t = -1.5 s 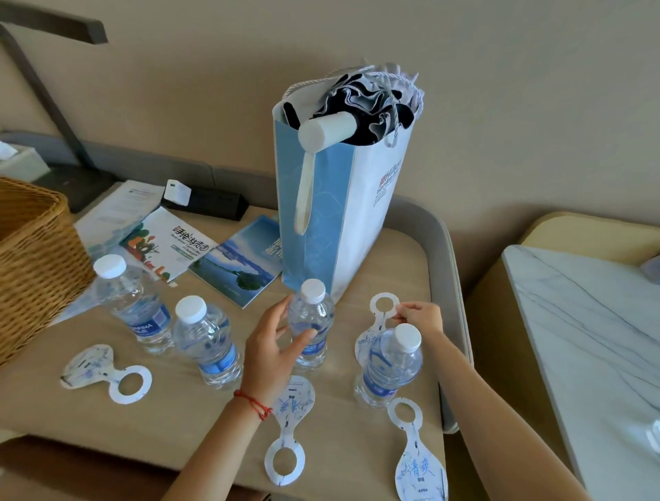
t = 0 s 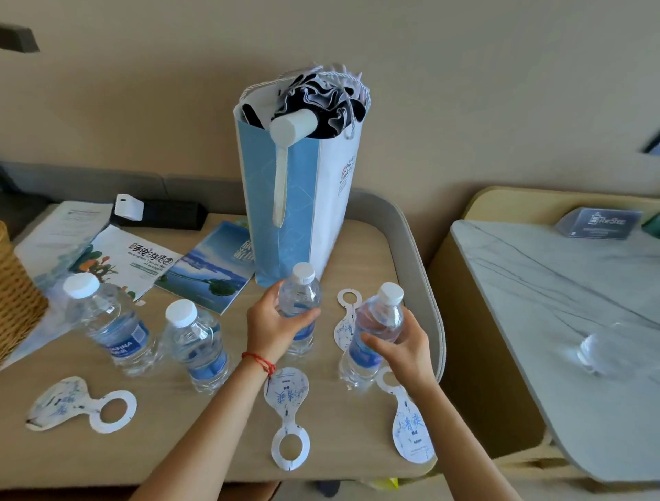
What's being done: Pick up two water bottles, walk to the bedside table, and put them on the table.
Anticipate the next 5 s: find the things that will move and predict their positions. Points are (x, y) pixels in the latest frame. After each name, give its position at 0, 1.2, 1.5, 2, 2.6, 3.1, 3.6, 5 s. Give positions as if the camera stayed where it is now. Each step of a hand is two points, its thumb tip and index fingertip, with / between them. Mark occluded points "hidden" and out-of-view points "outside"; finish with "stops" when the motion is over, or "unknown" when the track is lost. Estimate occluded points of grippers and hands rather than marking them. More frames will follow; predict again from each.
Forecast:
clear water bottle with blue label: (299, 310) outside outside outside outside outside outside outside
clear water bottle with blue label: (372, 337) outside outside hidden outside outside outside outside
left hand: (318, 309)/(298, 283) outside outside outside outside outside outside unknown
right hand: (358, 337)/(377, 307) outside outside unknown

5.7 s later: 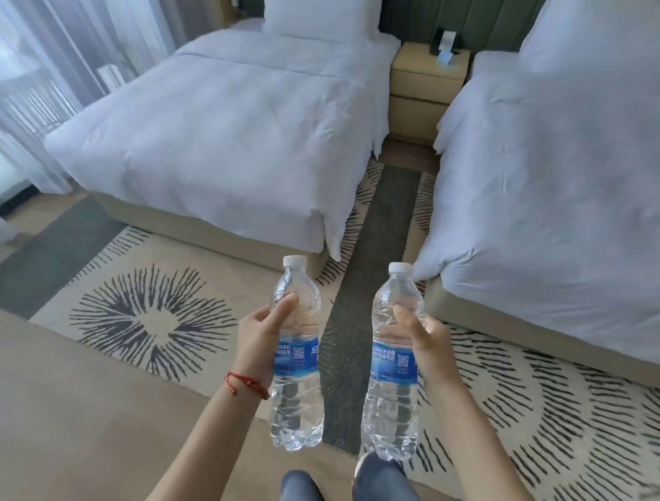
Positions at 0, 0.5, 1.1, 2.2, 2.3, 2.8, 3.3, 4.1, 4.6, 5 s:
clear water bottle with blue label: (296, 354) (359, 233) (386, 131) (425, 46) (427, 41) (422, 16) (426, 6) outside (422, 4) (420, 15)
clear water bottle with blue label: (394, 362) (432, 232) (435, 142) (462, 54) (462, 51) (450, 29) (451, 15) outside (440, 4) (437, 16)
left hand: (299, 300)/(304, 307) (366, 189)/(364, 201) (394, 95)/(392, 114) (432, 23)/(429, 35) (433, 17)/(430, 31) outside/(426, 10) outside outside (426, 2)/outside (425, 13)/(421, 8)
right hand: (390, 311)/(387, 306) (441, 187)/(434, 196) (441, 108)/(439, 115) (467, 31)/(467, 35) (468, 28)/(467, 32) (456, 10)/(456, 12) outside/(453, 2) outside outside (433, 13)/(439, 8)

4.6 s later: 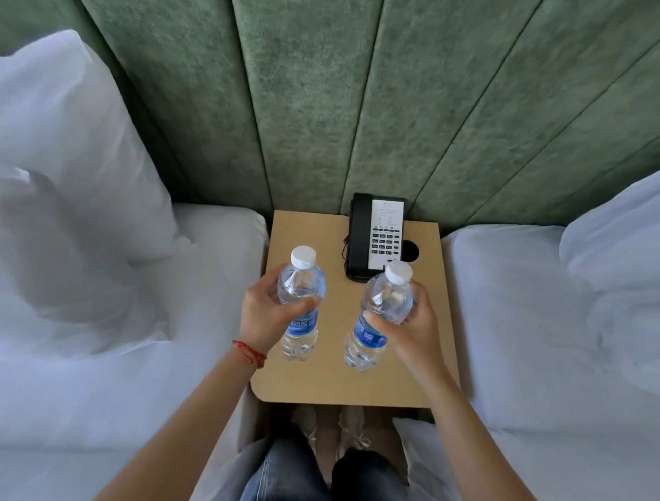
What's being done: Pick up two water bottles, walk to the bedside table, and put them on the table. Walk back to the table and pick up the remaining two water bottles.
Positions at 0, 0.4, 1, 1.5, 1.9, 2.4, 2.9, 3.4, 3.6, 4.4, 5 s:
clear water bottle with blue label: (300, 306) (301, 279) (302, 275) (296, 283) (295, 287) (298, 290) (298, 290) (298, 290) (298, 290) hidden hidden
clear water bottle with blue label: (378, 317) (364, 285) (358, 279) (356, 290) (358, 294) (359, 299) (359, 299) (359, 299) (359, 299) hidden hidden
left hand: (314, 301)/(304, 272) (318, 284)/(299, 256) (317, 287)/(301, 259) (312, 294)/(295, 266) (311, 297)/(289, 271) (298, 311)/(282, 292) (304, 351)/(274, 332) outside outside unknown
right hand: (366, 315)/(389, 282) (349, 294)/(365, 260) (343, 294)/(358, 262) (343, 306)/(356, 272) (344, 310)/(359, 275) (359, 304)/(372, 285) (350, 333)/(351, 301) (305, 433)/(284, 394) outside/(238, 488) outside unknown

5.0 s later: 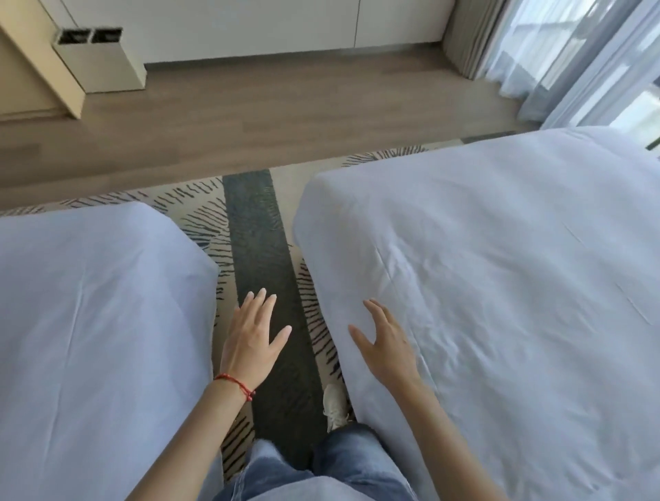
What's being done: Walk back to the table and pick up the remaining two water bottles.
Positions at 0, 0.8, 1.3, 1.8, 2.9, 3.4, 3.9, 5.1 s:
left hand: (287, 323)/(273, 291) (182, 163)/(168, 147) (180, 97)/(166, 84) (155, 32)/(138, 24) outside outside outside outside
right hand: (349, 321)/(363, 295) (236, 148)/(245, 137) (212, 80)/(219, 72) (182, 23)/(186, 18) outside outside outside outside

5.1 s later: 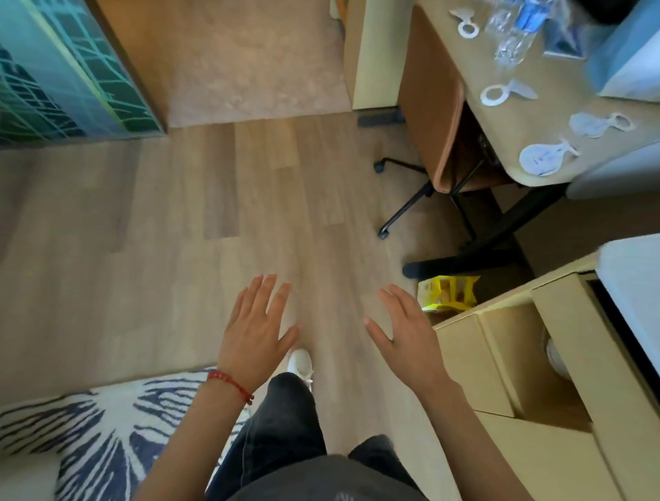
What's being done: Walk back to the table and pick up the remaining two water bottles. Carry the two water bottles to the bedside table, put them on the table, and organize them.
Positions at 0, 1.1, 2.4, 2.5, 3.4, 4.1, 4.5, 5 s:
clear water bottle with blue label: (502, 15) (502, 15) (502, 15) (502, 15) (520, 15) outside (493, 4) (406, 54)
clear water bottle with blue label: (526, 26) (526, 26) (526, 26) (526, 26) (534, 24) outside (463, 2) (337, 59)
left hand: (300, 324)/(283, 291) (369, 49)/(362, 29) outside outside outside outside outside outside
right hand: (367, 318)/(379, 289) (409, 41)/(419, 34) outside/(557, 1) outside outside outside outside (350, 4)/(351, 14)

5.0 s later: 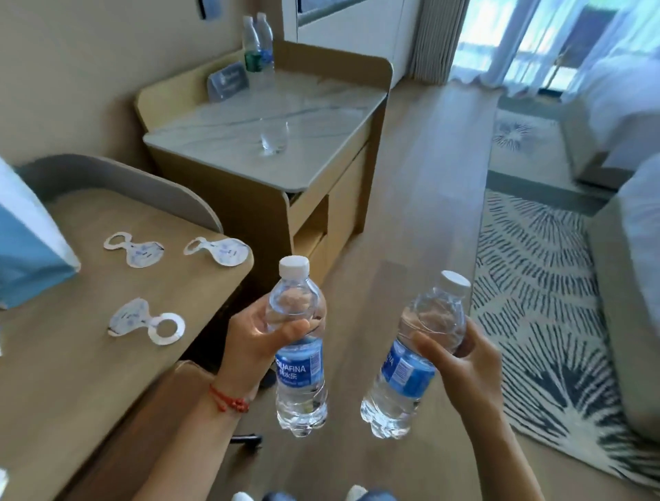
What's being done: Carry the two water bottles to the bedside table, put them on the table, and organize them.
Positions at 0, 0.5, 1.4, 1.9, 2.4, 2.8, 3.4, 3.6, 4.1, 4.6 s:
clear water bottle with blue label: (298, 349) (448, 309) (485, 150) (517, 110) (494, 68) (498, 53) (530, 34) (540, 34) (573, 34) (633, 39)
clear water bottle with blue label: (414, 358) (547, 345) (534, 165) (561, 119) (523, 80) (523, 62) (551, 43) (560, 44) (588, 40) (648, 46)
left hand: (310, 328)/(308, 299) (466, 289)/(452, 267) (498, 133)/(491, 134) (527, 94)/(519, 97) (503, 56)/(499, 58) (506, 44)/(504, 45) (537, 26)/(537, 26) (549, 24)/(548, 28) (583, 26)/(586, 30) (646, 29)/(648, 34)
right hand: (410, 344)/(423, 317) (541, 324)/(560, 310) (539, 145)/(543, 148) (559, 105)/(566, 105) (522, 70)/(529, 66) (524, 50)/(528, 53) (554, 32)/(557, 36) (562, 33)/(567, 37) (593, 32)/(599, 36) (655, 37)/(659, 41)

